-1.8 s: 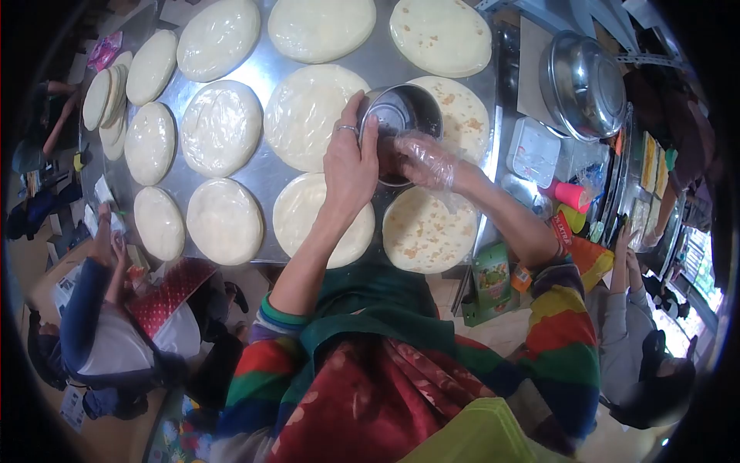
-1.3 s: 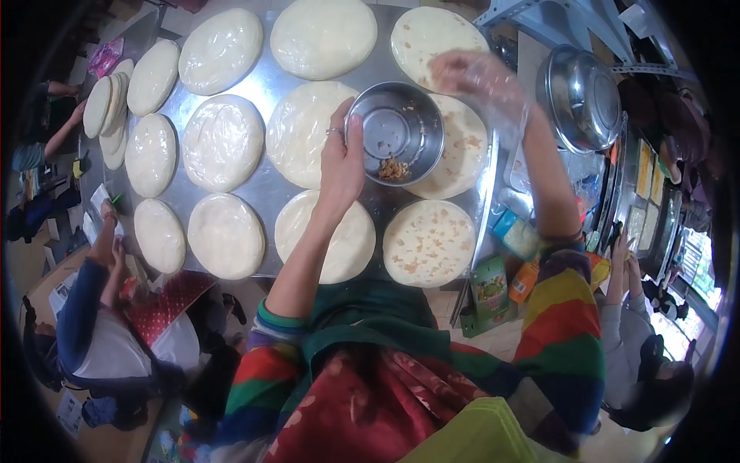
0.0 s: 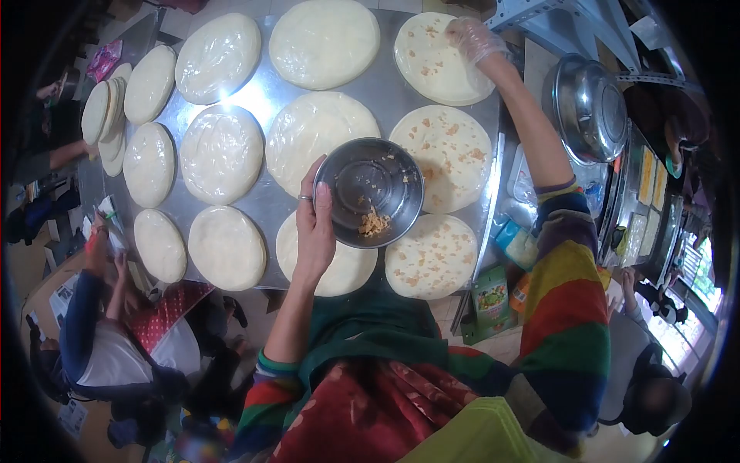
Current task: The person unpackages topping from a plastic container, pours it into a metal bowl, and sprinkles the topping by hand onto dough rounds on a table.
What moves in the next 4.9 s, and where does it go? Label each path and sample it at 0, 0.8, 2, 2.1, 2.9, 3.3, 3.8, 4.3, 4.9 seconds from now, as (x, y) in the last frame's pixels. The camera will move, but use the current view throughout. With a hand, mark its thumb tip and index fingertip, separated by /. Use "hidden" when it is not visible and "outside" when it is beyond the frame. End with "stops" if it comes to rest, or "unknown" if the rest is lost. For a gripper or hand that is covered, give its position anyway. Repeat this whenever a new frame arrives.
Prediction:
small steel bowl: (369, 192) (375, 200) (387, 163) (394, 156) (413, 134) (393, 148) (382, 163) (380, 170) (381, 177)
golden-brown crumbled topping: (373, 222) (378, 230) (386, 197) (392, 186) (429, 123) (436, 41) (370, 187) (368, 193) (370, 200)
left hand: (323, 185)/(324, 161) (329, 191)/(329, 165) (347, 152)/(344, 129) (361, 146)/(351, 122) (376, 115)/(371, 101) (351, 131)/(351, 116) (340, 150)/(340, 130) (336, 158)/(337, 138) (336, 165)/(337, 144)
right hand: (450, 34)/(449, 32) (489, 48)/(482, 43) (422, 139)/(409, 132) (399, 182)/(393, 169) (431, 116)/(423, 113) (435, 47)/(434, 41) (472, 37)/(473, 35) (455, 82)/(452, 80) (477, 76)/(477, 72)

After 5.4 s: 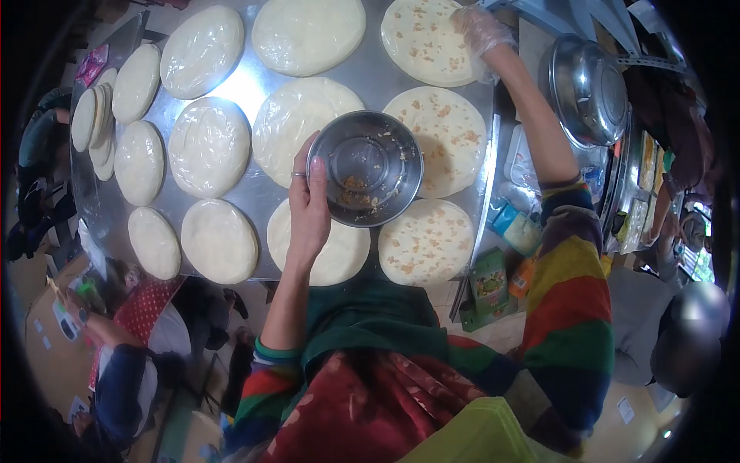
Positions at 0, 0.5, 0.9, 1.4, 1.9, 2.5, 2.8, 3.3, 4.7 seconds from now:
small steel bowl: (365, 169) (366, 170) (366, 171) (364, 154) (374, 152) (370, 170) (331, 200) (235, 310) (239, 345)
golden-brown crumbled topping: (356, 193) (357, 195) (358, 197) (353, 178) (375, 180) (344, 207) (328, 222) hidden hidden
right hand: (459, 23)/(456, 20) (450, 34)/(450, 31) (466, 18)/(463, 17) (408, 97)/(383, 88) (392, 160)/(378, 142) (359, 207)/(345, 198) (330, 209)/(318, 209) (316, 236)/(315, 225) (343, 254)/(340, 247)

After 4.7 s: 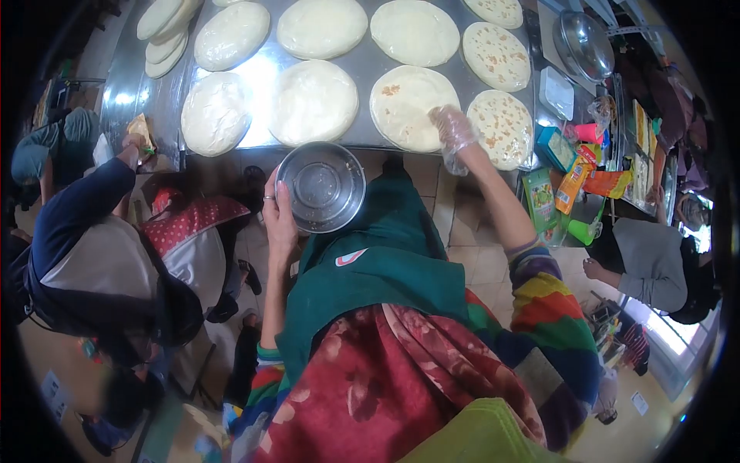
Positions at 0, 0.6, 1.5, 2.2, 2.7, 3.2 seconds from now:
small steel bowl: (320, 188) (326, 188) (338, 184) (399, 143) (544, 103) (555, 97)
left hand: (281, 184)/(283, 167) (287, 184)/(290, 169) (301, 177)/(303, 161) (372, 121)/(369, 111) (542, 75)/(531, 67) (561, 38)/(555, 38)
right hand: (437, 120)/(434, 115) (437, 127)/(440, 128) (418, 100)/(420, 97) (461, 86)/(452, 89) (555, 114)/(552, 108) (571, 110)/(570, 114)

